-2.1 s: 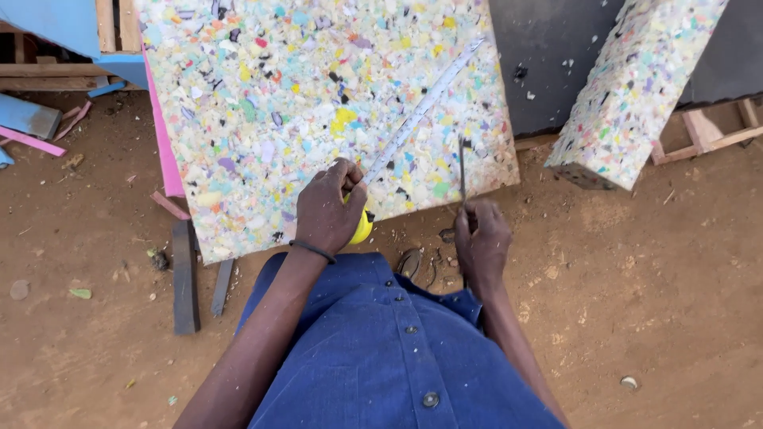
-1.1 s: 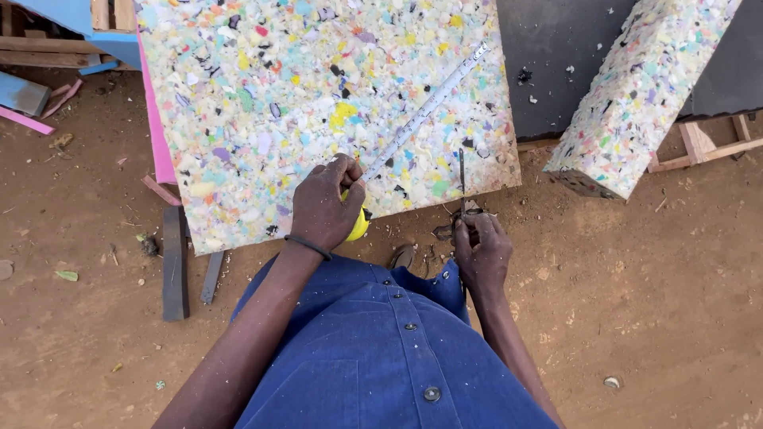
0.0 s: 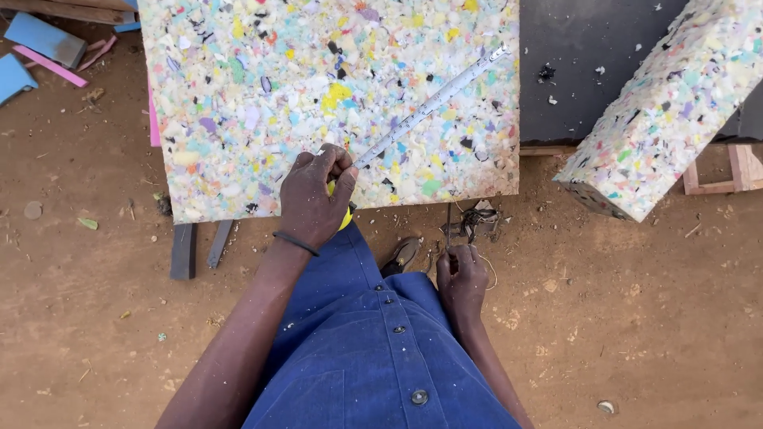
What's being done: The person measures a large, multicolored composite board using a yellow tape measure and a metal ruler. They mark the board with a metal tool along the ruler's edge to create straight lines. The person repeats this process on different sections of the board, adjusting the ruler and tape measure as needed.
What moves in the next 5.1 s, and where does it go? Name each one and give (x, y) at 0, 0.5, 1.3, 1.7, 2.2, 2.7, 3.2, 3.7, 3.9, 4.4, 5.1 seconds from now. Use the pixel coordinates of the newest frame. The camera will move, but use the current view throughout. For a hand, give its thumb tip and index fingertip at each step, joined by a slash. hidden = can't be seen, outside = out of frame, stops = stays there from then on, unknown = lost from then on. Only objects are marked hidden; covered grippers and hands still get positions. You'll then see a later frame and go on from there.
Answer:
yellow tape measure with white tape: (393, 133) (412, 183) (371, 204) (369, 203) (371, 202) (369, 201) (369, 200) (371, 197) (372, 198) (375, 196) (380, 197)
thin dark hacksaw blade: (448, 238) (545, 259) (494, 200) (439, 291) (404, 316) (399, 288) (428, 271) (535, 261) (512, 240) (484, 190) (482, 186)
left hand: (352, 168)/(349, 170) (346, 193)/(345, 190) (317, 205)/(311, 207) (312, 206)/(307, 208) (310, 206)/(306, 210) (310, 205)/(305, 208) (310, 205)/(306, 208) (307, 207)/(306, 206) (313, 206)/(306, 208) (316, 201)/(313, 203) (325, 199)/(322, 197)
right hand: (446, 253)/(448, 255) (531, 270)/(531, 272) (462, 197)/(473, 189) (398, 317)/(405, 294) (382, 317)/(380, 320) (386, 295)/(392, 288) (412, 268)/(420, 262) (521, 265)/(520, 265) (472, 222)/(490, 214) (446, 184)/(463, 176) (453, 183)/(466, 174)

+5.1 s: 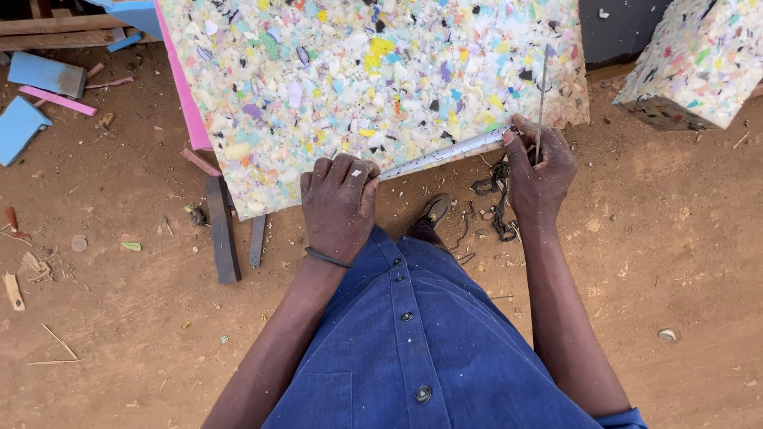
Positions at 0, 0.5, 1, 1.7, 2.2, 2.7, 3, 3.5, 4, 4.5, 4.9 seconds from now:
yellow tape measure with white tape: (434, 158) (431, 158) (432, 159) (430, 158) (406, 143) (359, 102) (358, 100) (377, 110) (366, 145) (362, 139) (368, 147)
thin dark hacksaw blade: (540, 125) (523, 153) (462, 206) (458, 202) (458, 204) (451, 165) (455, 192) (456, 186) (454, 193) (453, 200) (452, 204)
left hand: (377, 172)/(374, 171) (379, 174)/(375, 172) (380, 174)/(378, 170) (376, 166)/(376, 165) (352, 154)/(357, 157) (313, 142)/(317, 143) (319, 145)/(324, 145) (300, 140)/(306, 138) (306, 154)/(310, 149) (306, 148)/(305, 150) (317, 159)/(310, 158)
right hand: (507, 129)/(519, 116) (516, 174)/(506, 165) (462, 217)/(459, 212) (457, 215)/(454, 209) (459, 219)/(453, 212) (451, 174)/(446, 181) (452, 196)/(447, 198) (450, 190)/(448, 199) (449, 197)/(447, 202) (451, 198)/(446, 200) (445, 209)/(447, 213)

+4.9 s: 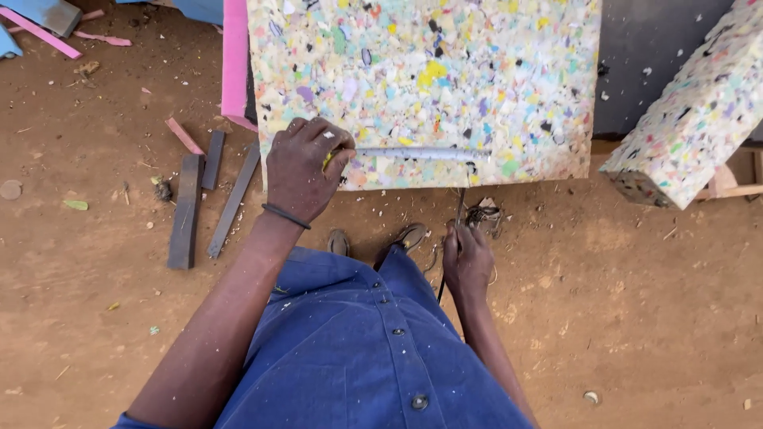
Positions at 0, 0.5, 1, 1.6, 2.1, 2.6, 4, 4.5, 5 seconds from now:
yellow tape measure with white tape: (405, 153) (396, 176) (399, 174) (400, 178) (394, 180) (398, 182) (396, 187) (403, 183) (397, 179)
thin dark hacksaw blade: (457, 226) (513, 258) (510, 174) (492, 179) (432, 239) (416, 239) (404, 230) (408, 233) (400, 230)
left hand: (356, 152)/(347, 150) (349, 169)/(340, 170) (355, 168)/(349, 170) (358, 174)/(350, 172) (354, 179)/(346, 176) (352, 180)/(346, 178) (345, 185)/(346, 182) (351, 184)/(352, 179) (351, 180)/(346, 176)
right hand: (450, 229)/(449, 234) (504, 260)/(499, 253) (469, 175)/(472, 171) (466, 179)/(481, 179) (434, 250)/(442, 236) (419, 246)/(424, 243) (399, 231)/(405, 233) (399, 241)/(406, 243) (397, 242)/(403, 245)

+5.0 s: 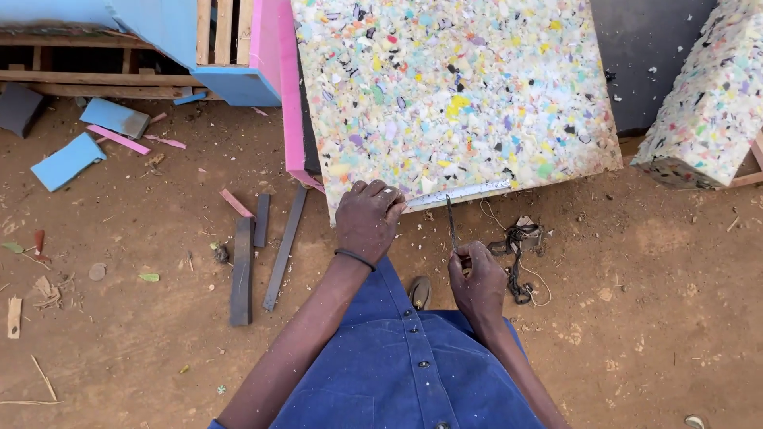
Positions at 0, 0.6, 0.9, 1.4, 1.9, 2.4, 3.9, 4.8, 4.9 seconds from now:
yellow tape measure with white tape: (445, 197) (445, 194) (438, 173) (438, 171) (438, 173) (439, 180) (445, 199) (442, 180) (442, 181)
thin dark hacksaw blade: (454, 244) (458, 243) (457, 242) (457, 215) (454, 213) (469, 238) (494, 210) (465, 253) (462, 247)
left hand: (405, 204)/(400, 202) (403, 200)/(398, 202) (400, 191)/(395, 194) (399, 187)/(394, 191) (397, 188)/(395, 192) (397, 197)/(396, 198) (406, 205)/(400, 205) (398, 193)/(397, 194) (397, 191)/(397, 193)
right hand: (453, 255)/(459, 258) (455, 251)/(461, 257) (453, 249)/(459, 256) (459, 213)/(460, 217) (453, 209)/(458, 215) (465, 237)/(472, 244) (496, 221)/(496, 224) (462, 256)/(466, 263) (460, 249)/(464, 256)

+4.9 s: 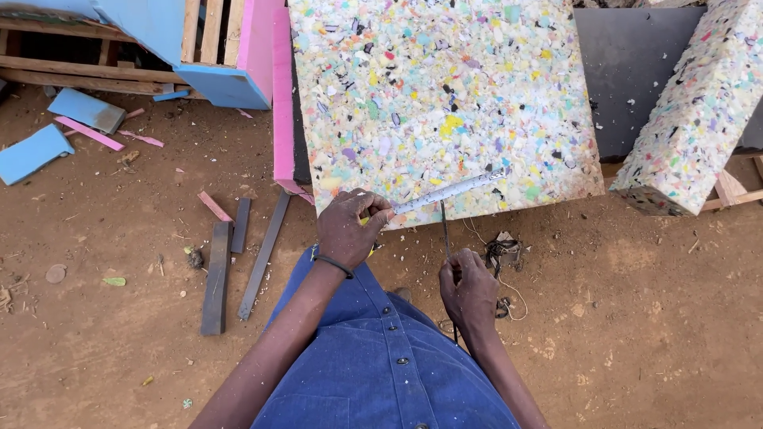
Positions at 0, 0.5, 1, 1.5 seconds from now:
thin dark hacksaw blade: (448, 262) (447, 253) (447, 235) (444, 244)
right hand: (447, 264)/(450, 271) (442, 252)/(447, 258) (446, 226)/(449, 234) (441, 245)/(446, 250)

